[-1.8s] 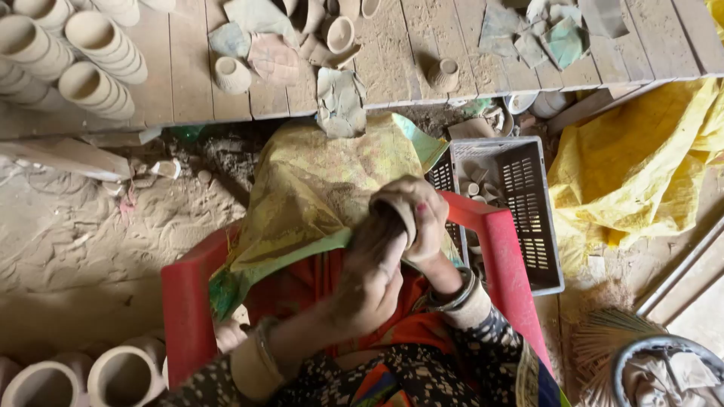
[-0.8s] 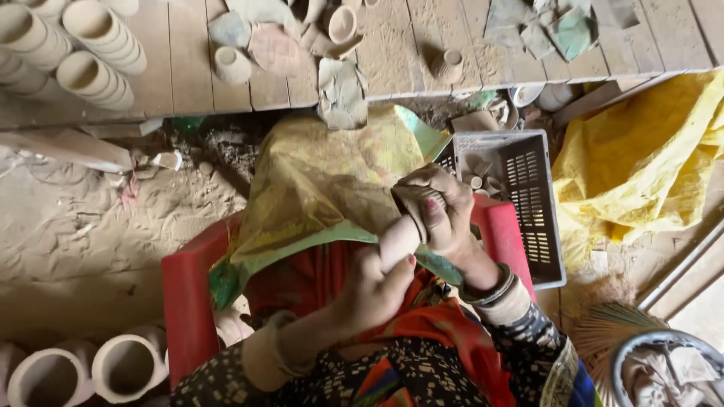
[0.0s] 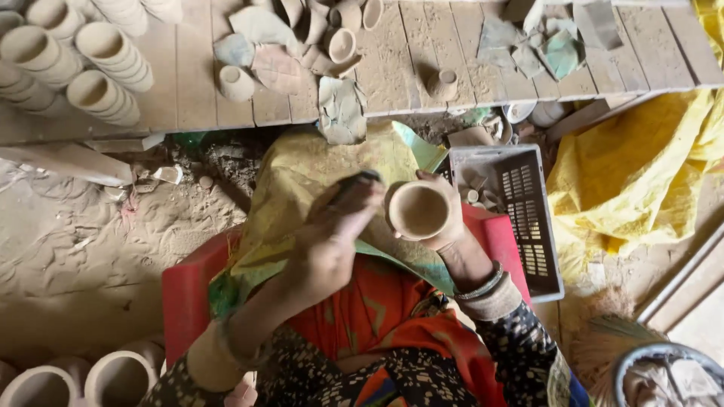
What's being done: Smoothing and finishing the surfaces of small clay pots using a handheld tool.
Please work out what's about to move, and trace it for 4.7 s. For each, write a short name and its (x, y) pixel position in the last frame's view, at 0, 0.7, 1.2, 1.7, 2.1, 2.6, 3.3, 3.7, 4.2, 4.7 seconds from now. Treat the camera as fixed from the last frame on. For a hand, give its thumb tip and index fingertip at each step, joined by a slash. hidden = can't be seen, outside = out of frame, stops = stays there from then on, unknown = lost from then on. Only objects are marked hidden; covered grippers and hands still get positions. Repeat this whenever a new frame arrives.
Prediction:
small clay pot: (419, 210) (395, 200) (396, 224) (399, 202) (408, 207) (410, 193) (367, 196) (435, 222) (409, 222) (395, 218)
pinkish sandpaper piece: (355, 194) (292, 217) (368, 238) (380, 220) (389, 228) (280, 217) (311, 207) (269, 224) (279, 242) (324, 244)
left hand: (372, 216)/(388, 206) (299, 237)/(305, 223) (381, 265)/(391, 231) (397, 229)/(399, 217) (391, 252)/(401, 245) (270, 223)/(271, 192) (289, 201)/(314, 174) (238, 222)/(258, 199) (244, 234)/(266, 219) (316, 283)/(325, 258)
right hand: (429, 173)/(394, 189) (429, 176)/(373, 179) (384, 220)/(383, 194) (382, 207)/(389, 175) (395, 208)/(405, 183) (437, 178)/(409, 164) (362, 221)/(363, 189) (444, 173)/(412, 208) (439, 180)/(392, 194) (416, 186)/(372, 199)

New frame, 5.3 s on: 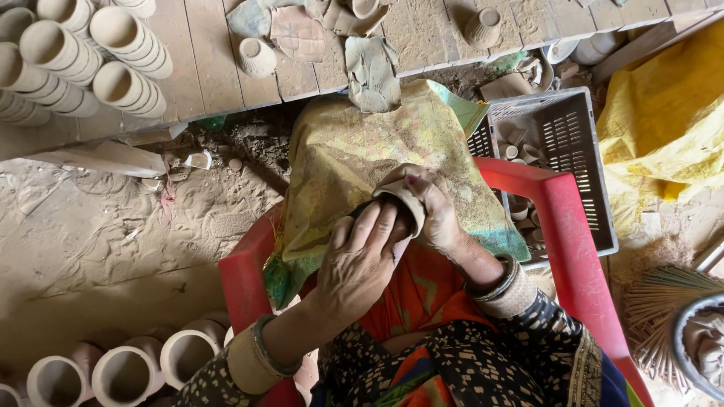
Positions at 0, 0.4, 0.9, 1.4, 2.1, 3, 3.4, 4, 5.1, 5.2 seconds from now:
small clay pot: (402, 207) (405, 214) (410, 210) (406, 209) (411, 204) (422, 198) (399, 209) stops
pinkish sandpaper piece: (382, 226) (392, 223) (374, 218) (394, 225) (396, 213) (306, 239) (378, 229) (391, 226) stops
left hand: (403, 242)/(397, 218) (386, 248)/(408, 230) (395, 254)/(398, 226) (392, 246)/(416, 228) (390, 240)/(416, 225) (305, 272)/(311, 250) (397, 258)/(403, 226) (396, 243)/(408, 222) (395, 245)/(409, 224) (402, 239)/(403, 221)
right hand: (413, 181)/(383, 190) (419, 188)/(388, 197) (424, 179)/(390, 195) (389, 217)/(392, 194) (407, 191)/(395, 186) (439, 163)/(389, 181) (418, 182)/(377, 191) (404, 190)/(391, 187) (396, 197)/(389, 189) (394, 201)/(391, 187)

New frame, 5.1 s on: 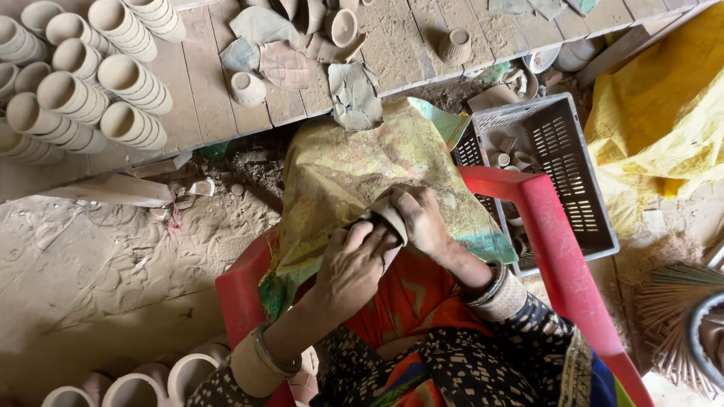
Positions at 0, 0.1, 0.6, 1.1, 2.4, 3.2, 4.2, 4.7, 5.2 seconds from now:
small clay pot: (390, 218) (391, 216) (414, 204) (380, 200) (389, 221) (397, 212) (397, 212) (404, 210) (398, 211)
pinkish sandpaper piece: (379, 235) (376, 233) (287, 238) (310, 255) (378, 239) (376, 232) (379, 230) (390, 234) (388, 237)
left hand: (386, 252)/(398, 231) (392, 246)/(392, 229) (294, 258)/(298, 257) (317, 272)/(322, 257) (376, 271)/(405, 228) (396, 249)/(398, 229) (391, 249)/(399, 227) (400, 249)/(409, 232) (392, 244)/(405, 231)
right hand: (383, 206)/(377, 199) (381, 210)/(378, 196) (423, 165)/(385, 187) (415, 154)/(360, 167) (402, 205)/(370, 206) (414, 195)/(377, 199) (404, 196)/(382, 200) (395, 205)/(390, 198) (392, 201)/(385, 196)

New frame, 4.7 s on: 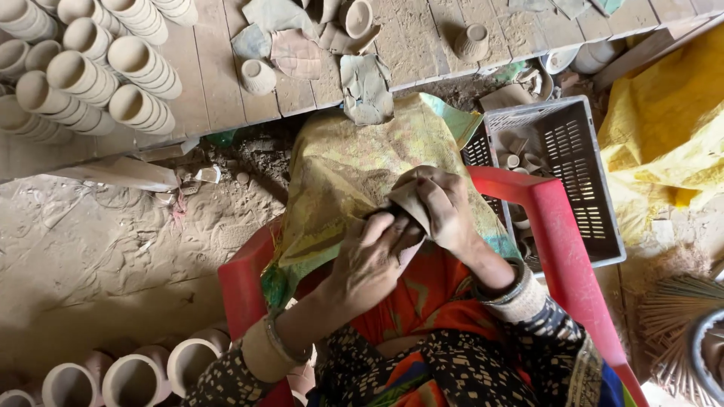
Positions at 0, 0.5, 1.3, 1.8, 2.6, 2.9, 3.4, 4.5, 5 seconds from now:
small clay pot: (413, 205) (406, 206) (427, 203) (438, 143) (405, 218) (408, 224) (385, 207) (404, 220) (402, 224)
pinkish sandpaper piece: (397, 228) (395, 232) (308, 229) (273, 210) (294, 219) (301, 224) (338, 249) (357, 254) (391, 253)
left hand: (407, 244)/(417, 227) (399, 238)/(412, 226) (306, 241)/(310, 219) (242, 215)/(261, 189) (260, 226)/(287, 201) (267, 229)/(291, 209) (313, 261)/(318, 238) (357, 293)/(367, 259) (405, 265)/(407, 238)
right hand: (403, 199)/(398, 192) (401, 195)/(394, 189) (430, 159)/(392, 196) (406, 189)/(412, 144) (424, 172)/(376, 193) (420, 174)/(379, 201) (420, 187)/(381, 175) (436, 195)/(387, 189) (414, 211)/(389, 206)

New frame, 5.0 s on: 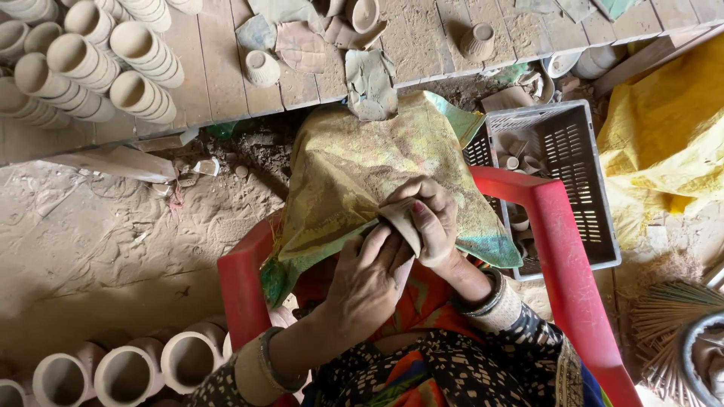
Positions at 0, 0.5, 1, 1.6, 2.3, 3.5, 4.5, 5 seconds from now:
small clay pot: (404, 223) (404, 210) (395, 212) (402, 211) (419, 214) (432, 204) (424, 169) (435, 207)
pinkish sandpaper piece: (393, 251) (392, 229) (383, 235) (393, 233) (302, 246) (298, 224) (306, 223) (308, 225)
left hand: (406, 264)/(409, 237) (406, 243)/(419, 221) (400, 245)/(406, 226) (397, 244)/(411, 221) (301, 263)/(304, 216) (261, 217)/(286, 194) (271, 214)/(295, 198) (272, 216)/(298, 199)
right hand: (416, 210)/(392, 205) (415, 188)/(403, 193) (402, 189)/(387, 193) (405, 185)/(403, 189) (433, 172)/(396, 192) (454, 163)/(418, 173) (444, 164)/(405, 167) (469, 173)/(414, 194)

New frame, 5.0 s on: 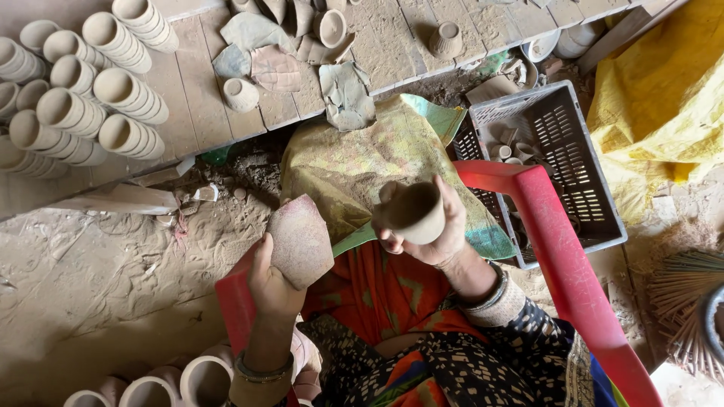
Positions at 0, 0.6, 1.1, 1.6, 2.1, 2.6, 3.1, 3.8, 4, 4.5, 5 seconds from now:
small clay pot: (414, 213) (424, 200) (430, 203) (435, 196) (456, 196) (440, 196) (438, 193) (437, 195) (431, 200) (436, 194) (438, 193)
pinkish sandpaper piece: (300, 241) (359, 230) (424, 224) (396, 200) (438, 222) (420, 212) (407, 204) (407, 202) (421, 217) (415, 209) (414, 231)
left hand: (263, 236)/(288, 217) (362, 273)/(367, 239) (433, 239)/(439, 213) (421, 224)/(434, 199) (445, 241)/(440, 240) (441, 225)/(446, 209) (435, 215)/(440, 193) (435, 216)/(440, 192) (439, 228)/(443, 206) (432, 234)/(434, 197) (410, 239)/(419, 209)
right hand: (444, 175)/(393, 202) (439, 166)/(400, 190) (434, 189)/(420, 185) (431, 188)/(429, 174) (461, 182)/(442, 179) (439, 178)/(429, 176) (437, 177)/(427, 172) (434, 176)/(424, 171) (436, 177)/(423, 177) (431, 181)/(424, 173) (446, 168)/(418, 181)

